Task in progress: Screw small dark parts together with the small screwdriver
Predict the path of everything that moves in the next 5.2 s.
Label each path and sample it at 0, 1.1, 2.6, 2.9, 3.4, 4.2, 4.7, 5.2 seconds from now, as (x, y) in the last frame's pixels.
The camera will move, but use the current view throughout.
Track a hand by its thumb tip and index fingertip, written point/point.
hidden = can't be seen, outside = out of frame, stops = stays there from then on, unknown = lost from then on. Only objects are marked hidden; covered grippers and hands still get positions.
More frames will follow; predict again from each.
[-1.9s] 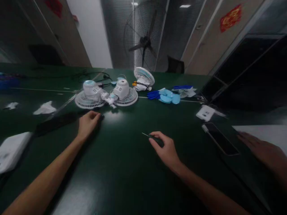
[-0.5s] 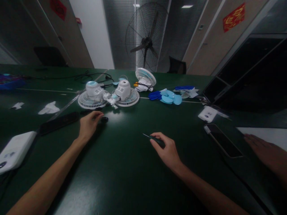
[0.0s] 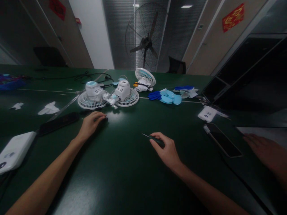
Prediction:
small dark green screwdriver: (155, 140) (153, 141) (148, 149) (146, 147) (153, 142) stops
small black plastic part: (105, 119) (111, 124) (128, 144) (130, 145) (133, 145) (108, 115) stops
left hand: (106, 118)/(106, 117) (113, 124)/(115, 122) (135, 148)/(138, 144) (136, 153)/(140, 144) (132, 150)/(137, 146) (107, 116)/(107, 114) (104, 117)/(102, 117) (108, 113)/(108, 112)
right hand: (152, 140)/(150, 138) (151, 142)/(149, 140) (148, 151)/(143, 146) (147, 151)/(142, 145) (152, 144)/(149, 140) stops

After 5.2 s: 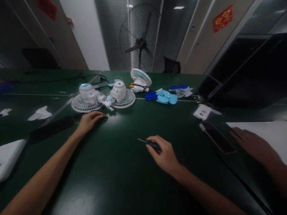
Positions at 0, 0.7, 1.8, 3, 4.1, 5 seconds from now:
small black plastic part: (105, 118) (104, 118) (128, 145) (119, 133) (106, 119) (106, 118)
left hand: (103, 116)/(103, 115) (103, 116)/(102, 115) (132, 150)/(135, 148) (117, 134)/(122, 133) (105, 119)/(105, 116) (107, 118)/(107, 114)
right hand: (148, 146)/(146, 142) (148, 146)/(145, 142) (147, 152)/(144, 148) (148, 148)/(145, 145) stops

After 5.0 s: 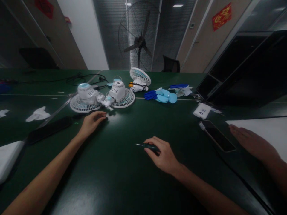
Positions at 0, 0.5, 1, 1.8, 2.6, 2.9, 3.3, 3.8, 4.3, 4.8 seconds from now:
small black plastic part: (105, 118) (112, 125) (128, 145) (128, 145) (129, 142) (104, 118) stops
left hand: (106, 118)/(106, 114) (114, 127)/(116, 120) (133, 151)/(139, 141) (134, 150)/(139, 141) (127, 144)/(134, 142) (105, 120)/(107, 116) (100, 120)/(98, 118) (99, 118)/(97, 117) (103, 115)/(103, 113) (104, 116)/(104, 115)

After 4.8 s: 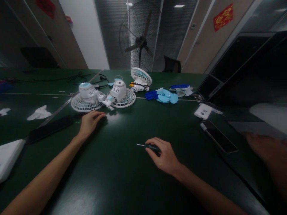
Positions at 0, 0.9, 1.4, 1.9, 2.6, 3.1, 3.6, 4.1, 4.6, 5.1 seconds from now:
small dark green screwdriver: (149, 146) (149, 146) (150, 146) (149, 146) (149, 148) (146, 148) (150, 142) stops
small black plastic part: (104, 117) (104, 118) (104, 117) (120, 131) (128, 145) (129, 147) (129, 146) (130, 136) (105, 119) (106, 119)
tiny green part: hidden hidden hidden hidden (133, 145) (134, 138) (136, 131) (133, 127) hidden hidden
left hand: (105, 115)/(105, 114) (104, 117)/(104, 115) (104, 117)/(105, 115) (121, 133)/(124, 130) (134, 149)/(137, 147) (135, 152)/(137, 149) (134, 153)/(139, 139) (131, 140)/(134, 137) (107, 119)/(107, 117) (103, 116)/(103, 115)
right hand: (147, 149)/(145, 146) (148, 148)/(146, 146) (147, 148)/(145, 146) (147, 149)/(145, 146) (147, 151)/(144, 147) (145, 150)/(141, 146) (148, 144)/(146, 141) stops

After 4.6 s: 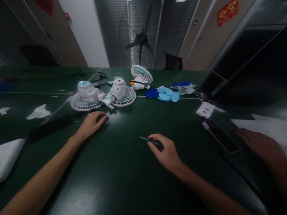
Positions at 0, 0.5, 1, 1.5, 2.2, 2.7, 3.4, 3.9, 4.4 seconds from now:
left hand: (106, 118)/(106, 116) (102, 115)/(102, 114) (103, 117)/(105, 115) (101, 116)/(101, 114) (101, 114)/(101, 113) (106, 116)/(104, 115) (108, 117)/(106, 116) (108, 117)/(107, 118) (111, 120)/(108, 120)

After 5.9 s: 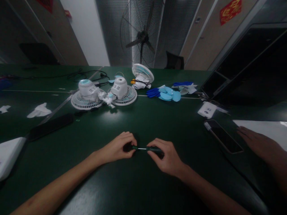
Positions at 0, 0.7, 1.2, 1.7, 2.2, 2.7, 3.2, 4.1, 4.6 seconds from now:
small black plastic part: (130, 148) (130, 152) (110, 119) (111, 119) (111, 119) (111, 118) (116, 122) (131, 144) (131, 146)
tiny green part: (135, 148) hidden hidden (106, 124) (101, 120) hidden hidden (135, 143) hidden
left hand: (133, 152)/(136, 148) (132, 162)/(137, 154) (113, 121)/(113, 118) (104, 126)/(107, 122) (109, 121)/(108, 119) (110, 119)/(109, 116) (115, 123)/(115, 121) (136, 147)/(138, 145) (137, 150)/(139, 147)

